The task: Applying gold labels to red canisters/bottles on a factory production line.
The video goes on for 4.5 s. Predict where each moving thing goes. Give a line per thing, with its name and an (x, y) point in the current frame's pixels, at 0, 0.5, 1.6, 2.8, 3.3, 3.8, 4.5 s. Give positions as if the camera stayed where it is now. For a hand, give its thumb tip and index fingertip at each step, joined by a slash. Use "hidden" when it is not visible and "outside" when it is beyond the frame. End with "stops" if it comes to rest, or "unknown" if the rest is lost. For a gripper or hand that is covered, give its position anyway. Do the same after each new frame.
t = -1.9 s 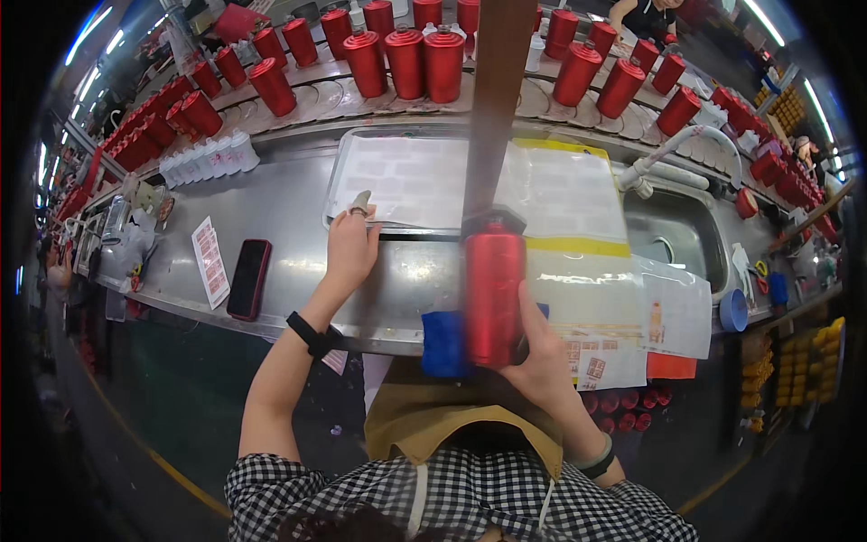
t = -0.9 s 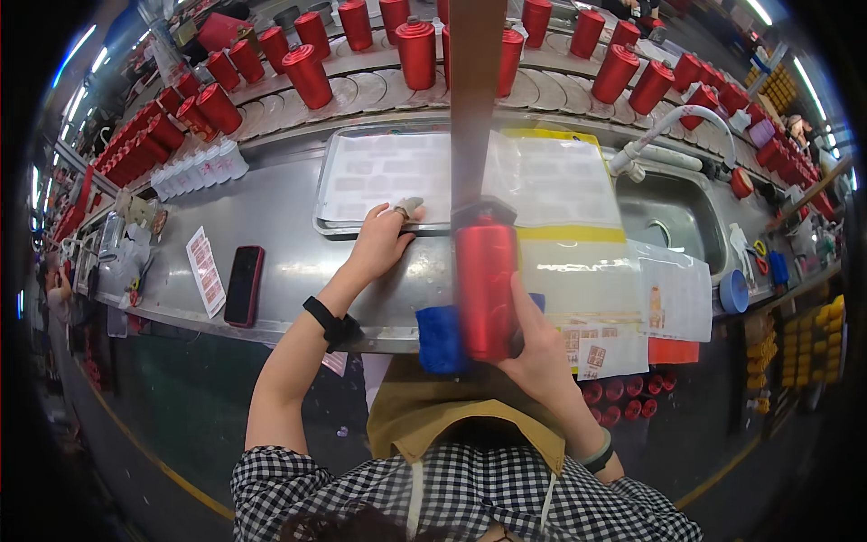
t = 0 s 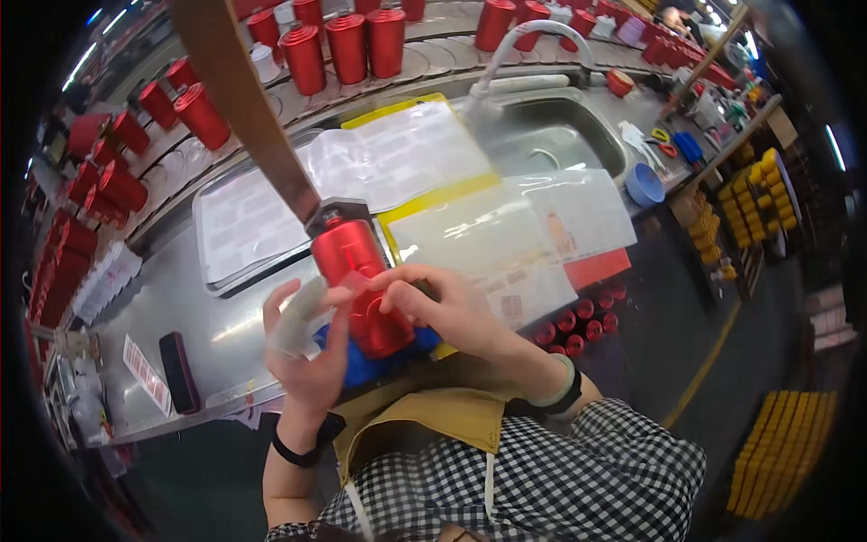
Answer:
white cover cloth: (345, 176) (345, 176) (348, 188) (373, 175) (325, 157) (310, 175) (271, 227)
gold character decal: (355, 283) (521, 197) hidden (555, 149) stops
left hand: (337, 304)/(324, 279) (418, 321)/(404, 277) (293, 326)/(277, 300) (234, 218)/(226, 195) (278, 166)/(285, 160) (283, 166)/(290, 164) (280, 184)/(276, 182)
right hand: (389, 296)/(381, 282) (523, 194)/(516, 192) (499, 174)/(498, 171) (413, 142)/(428, 129) (320, 145)/(332, 135) (323, 167)/(345, 174) (262, 176)/(266, 174)

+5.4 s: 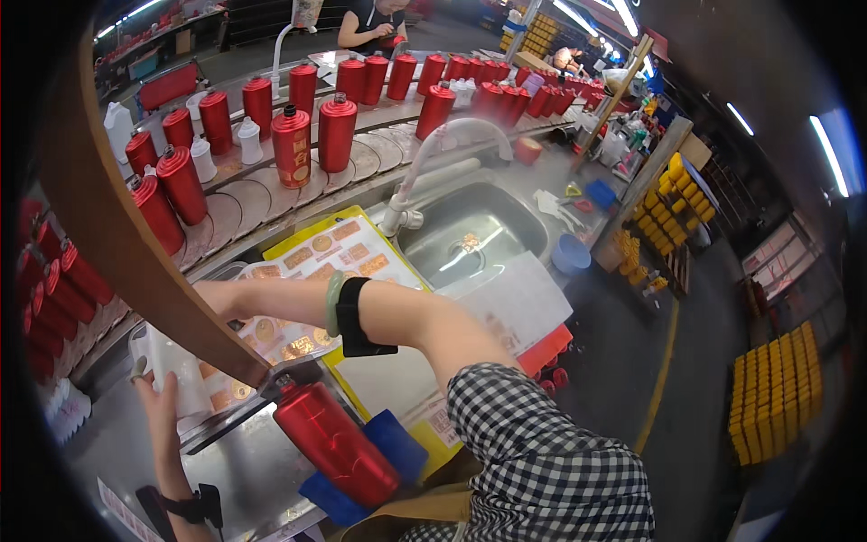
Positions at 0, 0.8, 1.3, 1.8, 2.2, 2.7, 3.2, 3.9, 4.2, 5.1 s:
white cover cloth: (176, 369) hidden hidden hidden hidden hidden hidden hidden hidden (165, 386)
left hand: (167, 376)/(148, 358) (185, 401)/(170, 388) (263, 451)/(235, 425) (325, 449)/(271, 412) (330, 452)/(265, 413) (331, 453)/(267, 412) (329, 452)/(265, 413) (334, 452)/(266, 414) (332, 450)/(268, 415) (398, 477)/(300, 446)
right hand: (180, 331)/(171, 324) (409, 263)/(403, 265) (411, 255)/(405, 257) (409, 314)/(399, 308) (425, 350)/(415, 335) (385, 392)/(374, 377) (380, 403)/(367, 388) (381, 423)/(368, 410) (384, 431)/(373, 418) (474, 384)/(458, 372)

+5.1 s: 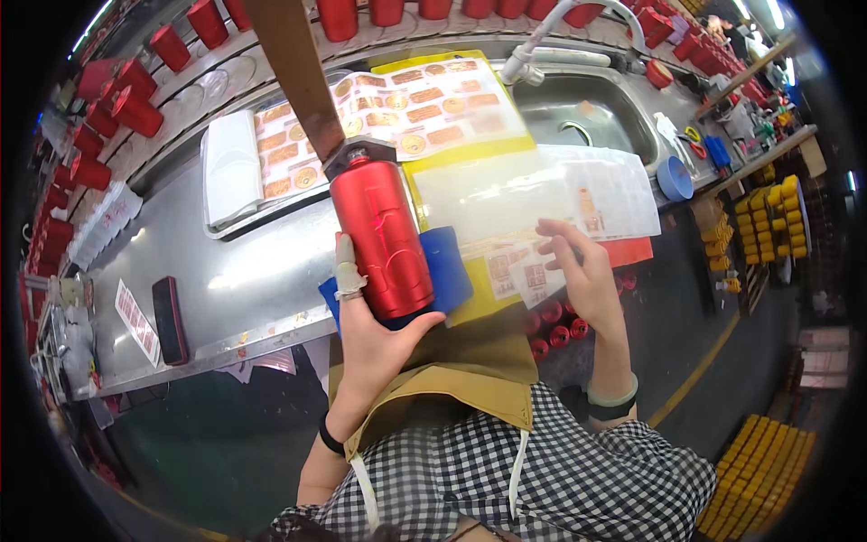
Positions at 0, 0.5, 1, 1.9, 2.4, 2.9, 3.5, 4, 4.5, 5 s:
red bottle: (381, 237) (381, 234) (383, 229) (396, 220) (384, 225) (372, 229) (383, 231) (371, 231) stops
gold character decal: (585, 108) (585, 108) (585, 108) (546, 127) (579, 77) (565, 123) (521, 172) (515, 182) (512, 184) (506, 190)
gold character decal: (589, 211) (586, 205) (584, 200) (592, 104) stops
left hand: (437, 309)/(350, 232) (423, 294)/(341, 221) (401, 265)/(340, 217) (424, 242)/(338, 190) unknown
right hand: (557, 240)/(545, 224) (594, 222)/(586, 211) (581, 185)/(590, 161) (545, 114)/(548, 110) (582, 76)/(588, 76) (562, 125)/(574, 123) (506, 169)/(520, 166) (500, 179)/(517, 179) (497, 185)/(512, 184) (492, 191)/(505, 189)

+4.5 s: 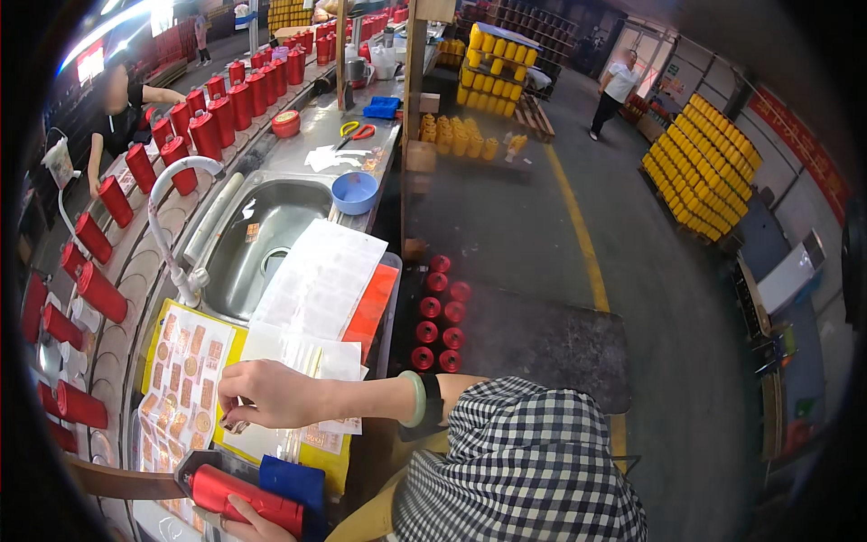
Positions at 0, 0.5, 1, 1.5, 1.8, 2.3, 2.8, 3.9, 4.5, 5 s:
gold character decal: (233, 423) (236, 429) (240, 434) (203, 456) (198, 497) (219, 511) (219, 508) (216, 510) (222, 511) (223, 506)
black rubber squeegee: hidden hidden hidden hidden hidden hidden hidden hidden (226, 449) (245, 457)
left hand: (234, 496)/(214, 499) (235, 495)/(207, 505) (233, 493)/(204, 496) (239, 508)/(225, 493) (237, 510)/(216, 497) (237, 509)/(224, 491) (253, 501)/(222, 497) (247, 507)/(223, 500) (238, 513)/(219, 501) unknown
right hand: (236, 422)/(239, 411) (239, 428)/(242, 417) (244, 431)/(245, 423) (220, 433)/(219, 424) (206, 476)/(198, 470) (211, 487)/(203, 482) (205, 487)/(206, 467) (209, 495)/(210, 468) (219, 481)/(209, 457) (243, 489)/(212, 454)

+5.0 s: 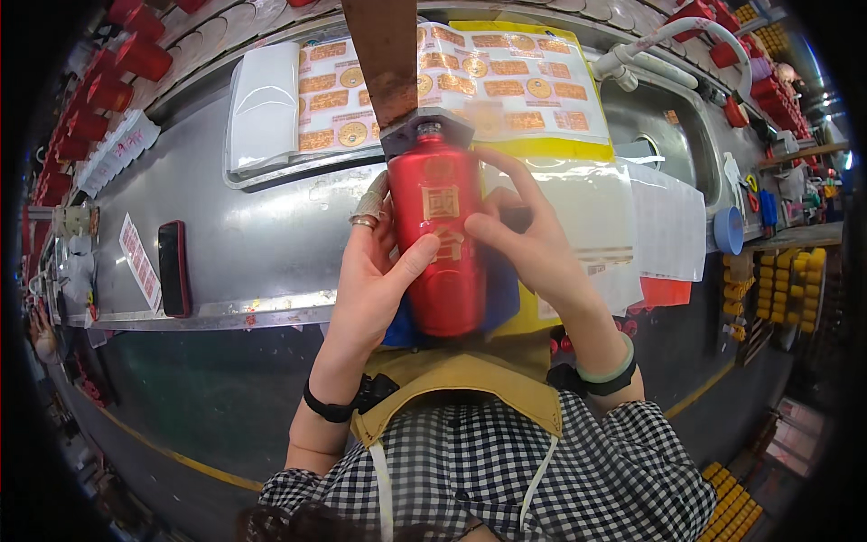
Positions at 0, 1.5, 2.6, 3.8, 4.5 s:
black rubber squeegee: (515, 218) (496, 166) (519, 218) (519, 236) (442, 198)
right hand: (464, 225)/(477, 156) (439, 160)/(458, 150) (461, 218)/(482, 159) (470, 237)/(482, 166) (479, 208)/(440, 182)

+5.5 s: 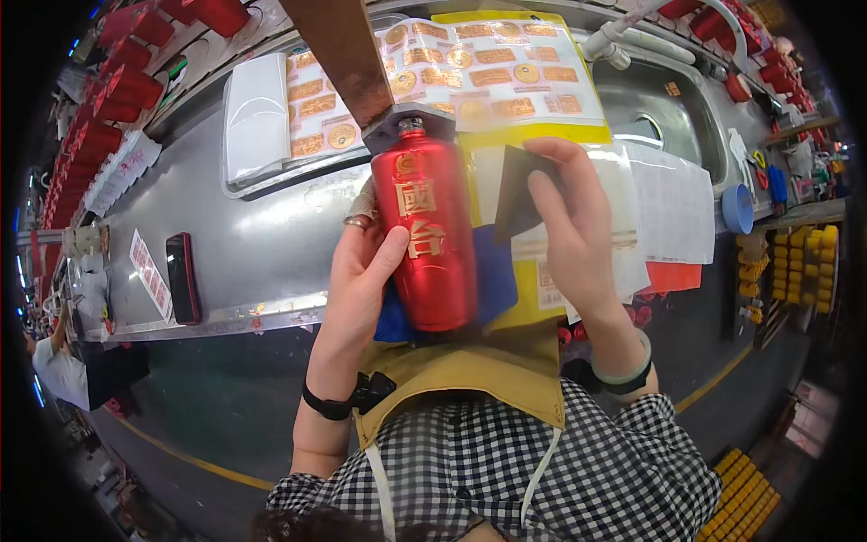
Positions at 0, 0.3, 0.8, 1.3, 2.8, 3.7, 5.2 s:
red bottle: (425, 233) (424, 233) (423, 232) (423, 232) (426, 234) (434, 248) (428, 246)
gold character decal: (417, 206) (414, 206) (410, 206) (414, 205) (431, 221) (445, 217) (432, 211)
black rubber squeegee: (522, 191) (487, 222) (486, 213) (489, 205) (492, 177) (482, 174) (470, 200)
left hand: (399, 227)/(395, 183) (413, 238)/(392, 185) (424, 246)/(390, 183) (424, 245)/(389, 182) (394, 218)/(391, 160) (421, 214)/(418, 148) (446, 213)/(407, 144)
right hand: (535, 172)/(528, 145) (441, 237)/(463, 213) (439, 212)/(460, 211) (450, 192)/(468, 212) (443, 188)/(446, 148) (446, 180)/(431, 155) (449, 185)/(427, 172)

